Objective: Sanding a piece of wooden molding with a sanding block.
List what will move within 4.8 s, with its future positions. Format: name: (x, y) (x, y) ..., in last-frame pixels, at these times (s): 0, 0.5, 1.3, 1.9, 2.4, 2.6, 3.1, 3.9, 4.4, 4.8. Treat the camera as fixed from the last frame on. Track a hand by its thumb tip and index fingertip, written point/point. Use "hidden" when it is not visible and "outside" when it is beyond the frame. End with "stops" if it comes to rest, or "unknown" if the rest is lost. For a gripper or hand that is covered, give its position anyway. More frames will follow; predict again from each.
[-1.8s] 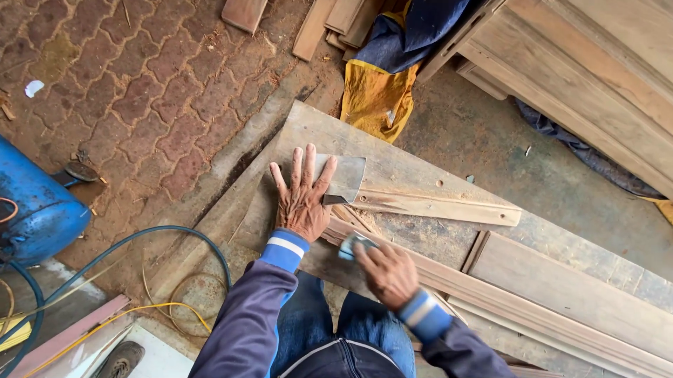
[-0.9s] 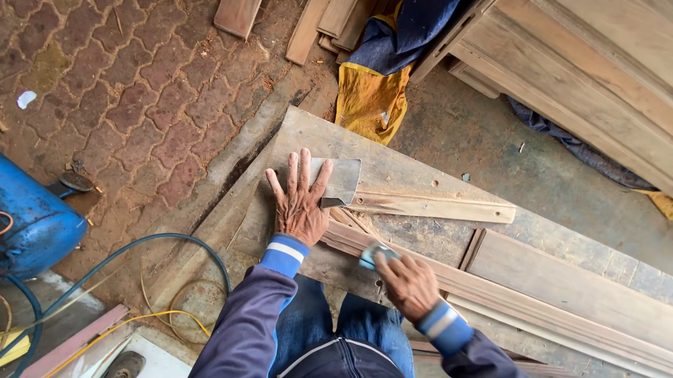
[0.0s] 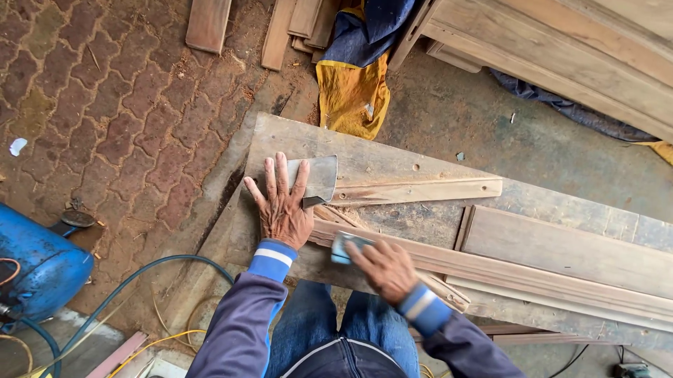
blue sanding block: (346, 249) (345, 255) (384, 263) (338, 253) (381, 263) (346, 256) (328, 251) (349, 250) (333, 249) (370, 259)
right hand: (372, 262)/(355, 243) (365, 268)/(348, 247) (399, 279)/(384, 257) (356, 269)/(343, 245) (393, 280)/(385, 259) (364, 272)/(348, 248) (349, 268)/(338, 245) (362, 265)/(349, 244) (352, 266)/(337, 243) (385, 273)/(370, 252)

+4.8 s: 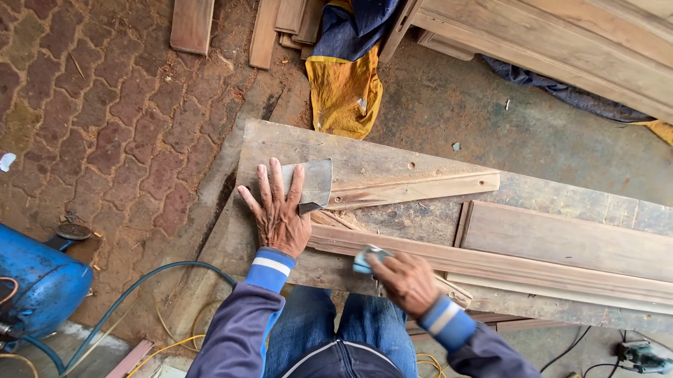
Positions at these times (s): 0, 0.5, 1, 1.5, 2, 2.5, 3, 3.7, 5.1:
blue sanding block: (368, 259) (396, 265) (412, 269) (406, 267) (344, 247) (319, 245) (447, 258) (398, 246) (417, 246)
gray sandpaper sheet: (308, 183) (308, 183) (307, 184) (307, 185) (310, 182) (308, 182) (303, 183) (324, 190) (326, 190)
left hand: (308, 202)/(297, 166) (307, 200)/(298, 166) (306, 202)/(298, 167) (308, 201)/(299, 167) (309, 199)/(299, 166) (307, 201)/(299, 166) (304, 206)/(298, 169) (311, 216)/(326, 172) (311, 217)/(327, 173)
right hand: (384, 273)/(368, 253) (413, 283)/(399, 259) (417, 280)/(405, 259) (416, 280)/(405, 259) (359, 262)/(341, 238) (339, 259)/(320, 235) (445, 276)/(452, 257) (404, 258)/(406, 252) (410, 257)/(417, 246)

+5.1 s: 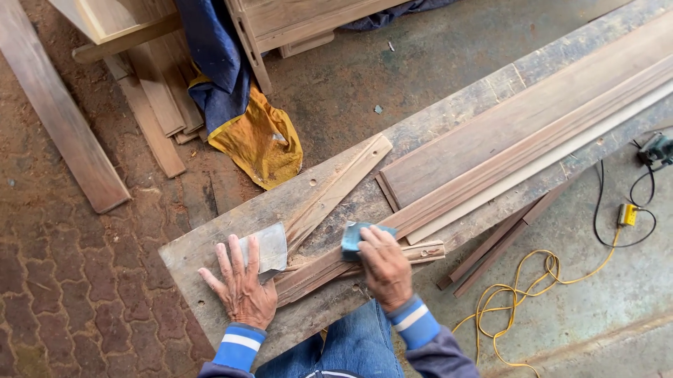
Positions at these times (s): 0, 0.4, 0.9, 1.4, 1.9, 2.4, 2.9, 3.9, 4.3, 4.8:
blue sanding block: (362, 239) (420, 207) (439, 189) (452, 180) (424, 194) (467, 171) (470, 170) (517, 147) stops
gray sandpaper sheet: (264, 250) (261, 248) (262, 248) (260, 247) (264, 249) (429, 226) (422, 234) (428, 201) (463, 184) (460, 192)
left hand: (271, 278)/(251, 238) (270, 275)/(251, 239) (270, 274)/(253, 238) (269, 278)/(250, 239) (272, 276)/(253, 238) (398, 237)/(417, 199) (393, 238)/(408, 209) (424, 226)/(445, 192) (465, 205)/(482, 177) (455, 211)/(482, 187)
right hand: (364, 251)/(361, 240) (424, 210)/(425, 212) (433, 196)/(434, 199) (445, 184)/(442, 188) (426, 193)/(423, 193) (472, 174)/(474, 169) (473, 174)/(477, 170) (519, 153)/(521, 150) (516, 156)/(520, 153) (515, 156)/(518, 155)

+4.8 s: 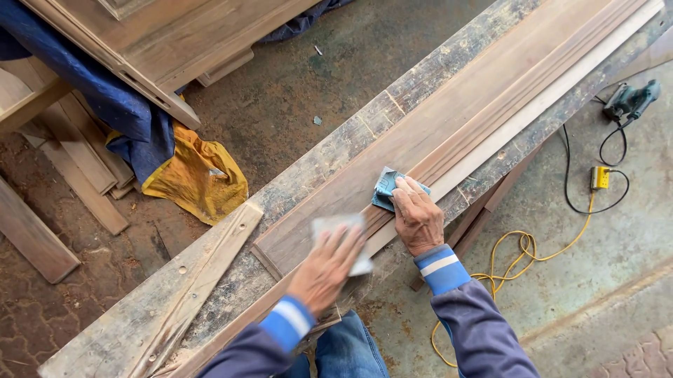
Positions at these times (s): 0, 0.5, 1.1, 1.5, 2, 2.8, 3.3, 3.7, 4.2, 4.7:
blue sanding block: (391, 190) (344, 243) (363, 232) (327, 269) (337, 262) (360, 241) (340, 256) (422, 183) (415, 188) (412, 193)
gray sandpaper sheet: (343, 244) (230, 330) stops
left hand: (342, 264)/(362, 236) (225, 361)/(243, 328) (229, 361)/(244, 325) (230, 363)/(244, 325) (229, 361)/(245, 327) (232, 360)/(246, 331) stops
right hand: (393, 195)/(396, 193) (353, 264)/(344, 251) (370, 249)/(359, 241) (343, 270)/(332, 272) (352, 258)/(346, 263) (373, 246)/(365, 246) (352, 254)/(346, 257) (434, 188)/(420, 181) (429, 194)/(413, 188) (431, 196)/(415, 191)

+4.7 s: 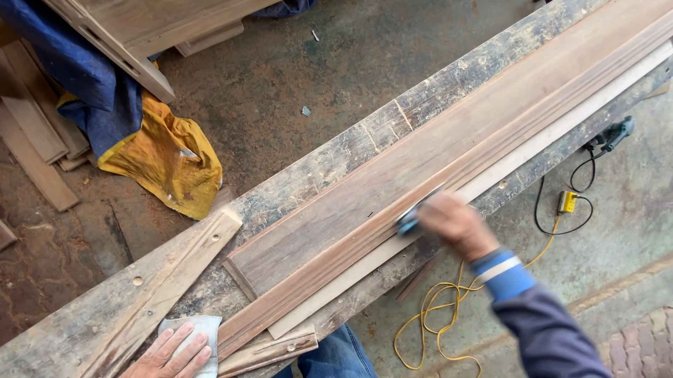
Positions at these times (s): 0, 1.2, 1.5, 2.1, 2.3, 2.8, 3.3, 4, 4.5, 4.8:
blue sanding block: (413, 215) (351, 262) (284, 311) (379, 238) (438, 197) (408, 217) (395, 209) (470, 164) stops
gray sandpaper sheet: (192, 347) (196, 357) (195, 352) (190, 347) (192, 348) (193, 353) (194, 351) (259, 301) (331, 267) (419, 197)
left hand: (190, 372)/(207, 349) outside/(209, 348) outside/(209, 348) (187, 370)/(204, 347) (190, 371)/(205, 349) (189, 377)/(205, 349) outside/(208, 349) (262, 330)/(280, 296) (331, 298)/(352, 260) (421, 215)/(439, 189)
right hand: (433, 222)/(417, 214) (362, 276)/(349, 273) (301, 310)/(295, 311) (398, 243)/(385, 237) (448, 209)/(437, 200) (416, 226)/(403, 219) (417, 218)/(391, 209) (472, 171)/(473, 164) stops

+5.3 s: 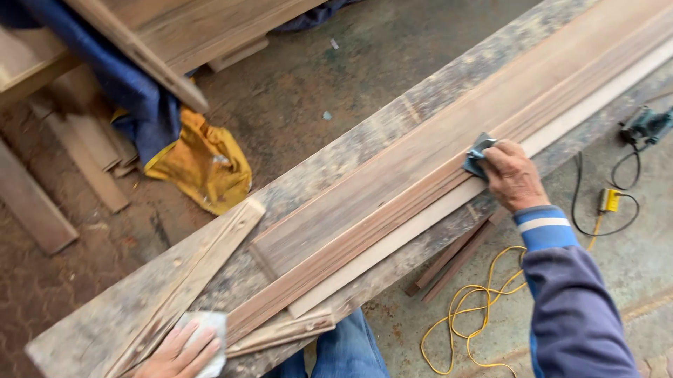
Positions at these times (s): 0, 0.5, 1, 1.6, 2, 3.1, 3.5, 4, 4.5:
blue sanding block: (480, 155) (264, 310) (238, 331) (266, 312) (318, 274) (394, 211) (369, 227) (328, 252) (307, 265)
gray sandpaper sheet: (201, 342) (186, 364) outside outside (197, 350) (205, 343) (204, 341) (202, 339) (198, 339)
left hand: (197, 363)/(215, 341) outside/(198, 363) outside outside (182, 375)/(200, 348) (190, 371)/(210, 339) (188, 371)/(206, 341) (186, 369)/(205, 339) (182, 369)/(200, 340)
right hand: (482, 161)/(483, 156) (286, 317)/(270, 315) (251, 341)/(242, 338) (288, 315)/(271, 312) (328, 283)/(322, 281) (396, 221)/(394, 216) (373, 228)/(372, 224) (339, 255)/(334, 253) (316, 274)/(312, 269)

